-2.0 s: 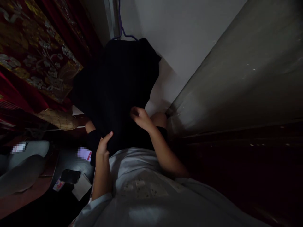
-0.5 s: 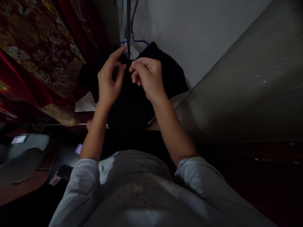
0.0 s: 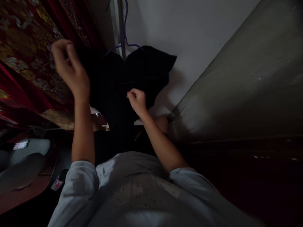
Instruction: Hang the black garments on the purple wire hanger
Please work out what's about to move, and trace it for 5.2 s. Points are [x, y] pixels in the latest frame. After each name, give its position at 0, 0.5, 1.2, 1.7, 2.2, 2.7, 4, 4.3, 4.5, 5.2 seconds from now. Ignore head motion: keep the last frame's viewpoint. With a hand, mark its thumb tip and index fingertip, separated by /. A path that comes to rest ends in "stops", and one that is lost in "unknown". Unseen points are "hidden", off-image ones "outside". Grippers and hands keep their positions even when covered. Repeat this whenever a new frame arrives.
black garment: [123, 88] [128, 113] [131, 116] [130, 108] [133, 107] [145, 92] [138, 88] [142, 84] [148, 73] [119, 124]
purple wire hanger: [125, 44] [125, 44] [125, 44] [129, 44] [134, 41] [127, 42] [124, 41] [127, 33] outside [89, 91]
right hand: [127, 92]/[129, 98] [131, 113]/[133, 117] [136, 85]/[138, 91] [138, 74]/[143, 80] [147, 76]/[157, 85] [190, 50]/[195, 63] unknown

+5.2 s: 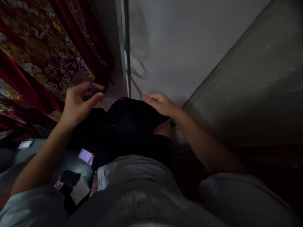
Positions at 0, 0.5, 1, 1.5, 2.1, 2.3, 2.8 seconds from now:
black garment: [123, 126] [130, 91] [125, 85] [133, 92] [128, 92] stops
purple wire hanger: [96, 94] [114, 47] [121, 26] [124, 52] stops
left hand: [105, 94]/[105, 91] [103, 71]/[101, 63] [123, 114]/[121, 113] [132, 130]/[132, 127] [131, 133]/[132, 133] stops
right hand: [141, 98]/[146, 106] [170, 43]/[169, 52] [184, 35]/[169, 46] [185, 62]/[180, 64] [130, 133]/[134, 132] [132, 132]/[135, 134] [132, 129]/[133, 134]

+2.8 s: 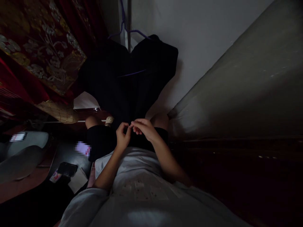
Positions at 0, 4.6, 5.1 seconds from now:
black garment: [128, 82] [122, 113] [140, 101]
left hand: [131, 125]/[130, 128] [121, 94]/[123, 93] [116, 121]/[112, 121]
right hand: [130, 122]/[131, 127] [119, 109]/[122, 113] [148, 60]/[145, 62]

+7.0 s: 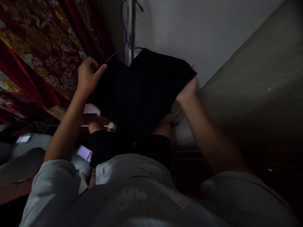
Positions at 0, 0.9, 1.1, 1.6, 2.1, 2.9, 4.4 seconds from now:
black garment: [140, 95] [125, 106] [119, 119] [118, 127] [130, 85] [124, 94] [132, 102]
purple wire hanger: [127, 49] [100, 56] [108, 72] [118, 92] [146, 26] [135, 50] [135, 50]
left hand: [108, 64]/[100, 67] [111, 62]/[105, 59] [118, 72]/[115, 71] [135, 90]/[133, 80] [97, 90]/[104, 92] [112, 119]/[106, 116] [141, 69]/[141, 73]

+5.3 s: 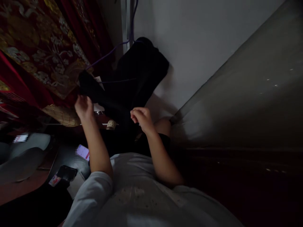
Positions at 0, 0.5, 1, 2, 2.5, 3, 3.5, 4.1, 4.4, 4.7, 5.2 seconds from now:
black garment: [130, 85] [128, 123] [139, 123] [122, 106] [144, 91] [144, 90] [140, 89] [114, 122] [126, 84] [136, 82] [133, 91]
purple wire hanger: [132, 42] [132, 42] [132, 42] [140, 37] [129, 39] [134, 40] [123, 22] [94, 85] [107, 20] [124, 23] [124, 41]
right hand: [132, 111]/[133, 118] [132, 116]/[135, 108] [147, 100]/[152, 106] [144, 82]/[150, 91] unknown

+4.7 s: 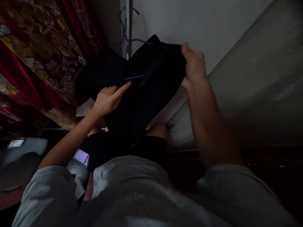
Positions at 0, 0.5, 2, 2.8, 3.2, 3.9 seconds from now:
black garment: [135, 88] [132, 96] [125, 94] [127, 90] [129, 94] [123, 127]
purple wire hanger: [125, 41] [125, 55] stops
left hand: [122, 96]/[127, 84] [125, 109]/[125, 110] [128, 119]/[127, 120] [104, 51]/[105, 57] [86, 93]/[95, 96] [117, 105]/[119, 107]
right hand: [184, 37]/[175, 51] [177, 76]/[173, 79] [131, 60]/[129, 77] [128, 88]/[130, 96] [130, 108]/[130, 115] [129, 121]/[128, 117]

